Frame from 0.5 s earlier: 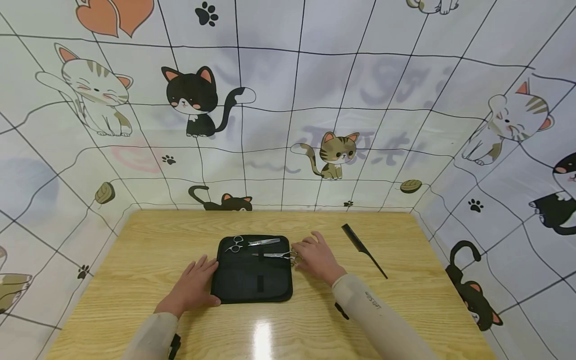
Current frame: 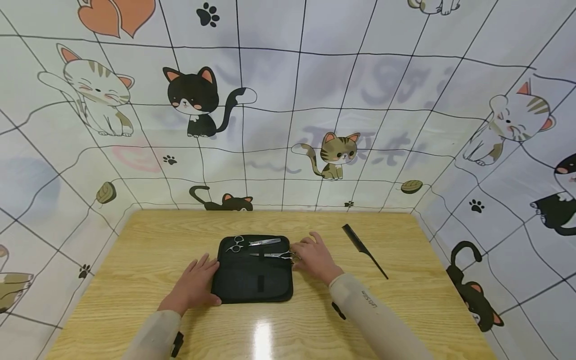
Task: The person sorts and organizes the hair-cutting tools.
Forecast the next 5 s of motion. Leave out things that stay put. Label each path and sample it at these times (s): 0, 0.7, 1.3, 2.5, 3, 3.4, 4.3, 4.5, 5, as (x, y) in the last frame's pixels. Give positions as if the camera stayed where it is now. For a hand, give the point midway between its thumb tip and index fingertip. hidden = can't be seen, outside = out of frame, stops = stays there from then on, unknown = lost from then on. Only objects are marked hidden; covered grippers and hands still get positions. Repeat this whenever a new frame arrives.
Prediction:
silver hair scissors: (273, 255) (269, 255) (265, 255) (260, 256) (257, 255) (256, 257) (252, 255) stops
right hand: (294, 259) (292, 256) (288, 254) (283, 254) (280, 255) (277, 255) (273, 255) stops

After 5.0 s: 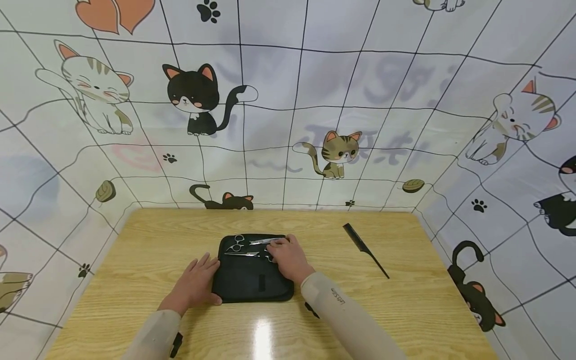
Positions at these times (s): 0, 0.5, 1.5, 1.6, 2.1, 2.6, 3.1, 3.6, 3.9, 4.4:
right hand: (272, 254) (276, 251) (329, 237) (335, 236) (358, 239) (368, 250) stops

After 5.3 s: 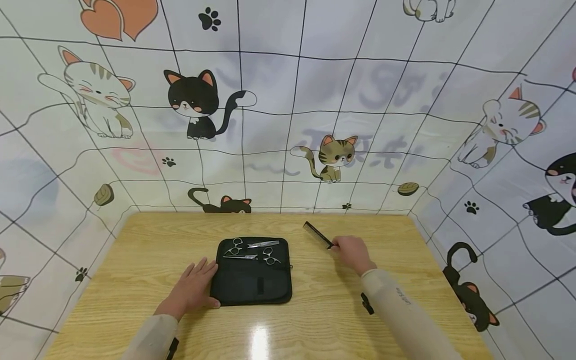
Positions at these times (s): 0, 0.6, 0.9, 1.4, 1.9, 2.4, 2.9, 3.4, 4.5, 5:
black tail comb: (330, 244) (317, 246) (311, 246) (299, 247) (285, 255) (274, 262) (268, 262) (264, 262) (241, 267) (218, 272)
right hand: (337, 251) (322, 251) (316, 251) (304, 252) (290, 257) (286, 261) (283, 263) (282, 264) (292, 270) (291, 277)

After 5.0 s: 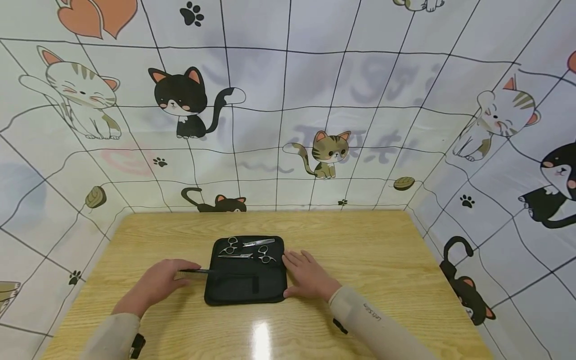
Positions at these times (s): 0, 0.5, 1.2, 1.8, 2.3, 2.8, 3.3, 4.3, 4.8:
black tail comb: (212, 272) (206, 278) (209, 281) (214, 282) (219, 283) (221, 283) (222, 286) (232, 284) (233, 286)
left hand: (199, 277) (194, 284) (198, 287) (202, 288) (207, 288) (206, 286) (203, 292) (210, 289) (203, 289)

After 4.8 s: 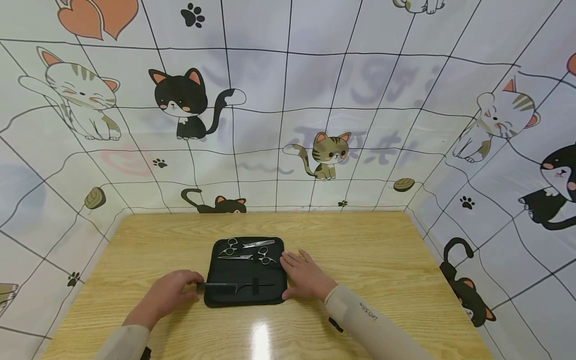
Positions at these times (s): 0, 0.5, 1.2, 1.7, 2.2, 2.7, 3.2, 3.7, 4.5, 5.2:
black tail comb: (233, 287) (238, 287) (242, 287) stops
left hand: (203, 290) (208, 288) (212, 286) (214, 285) (216, 287) (216, 289) (216, 289) (219, 290) (221, 290) (217, 277)

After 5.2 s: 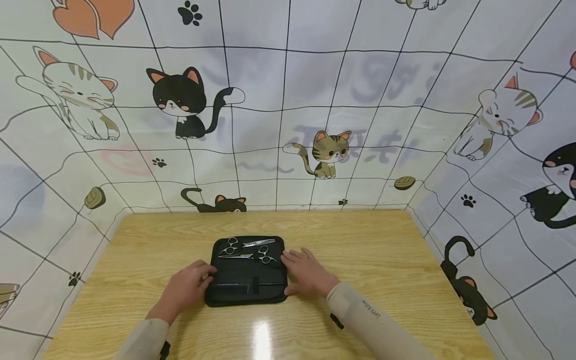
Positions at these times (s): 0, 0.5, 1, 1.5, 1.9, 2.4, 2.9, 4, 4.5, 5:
left hand: (217, 276) (215, 269) (212, 262) (214, 260) (213, 258) (213, 263) (214, 264) (215, 255) stops
right hand: (285, 275) (288, 262) (286, 257) (286, 253) (286, 248) (288, 247) (289, 246) (288, 238) stops

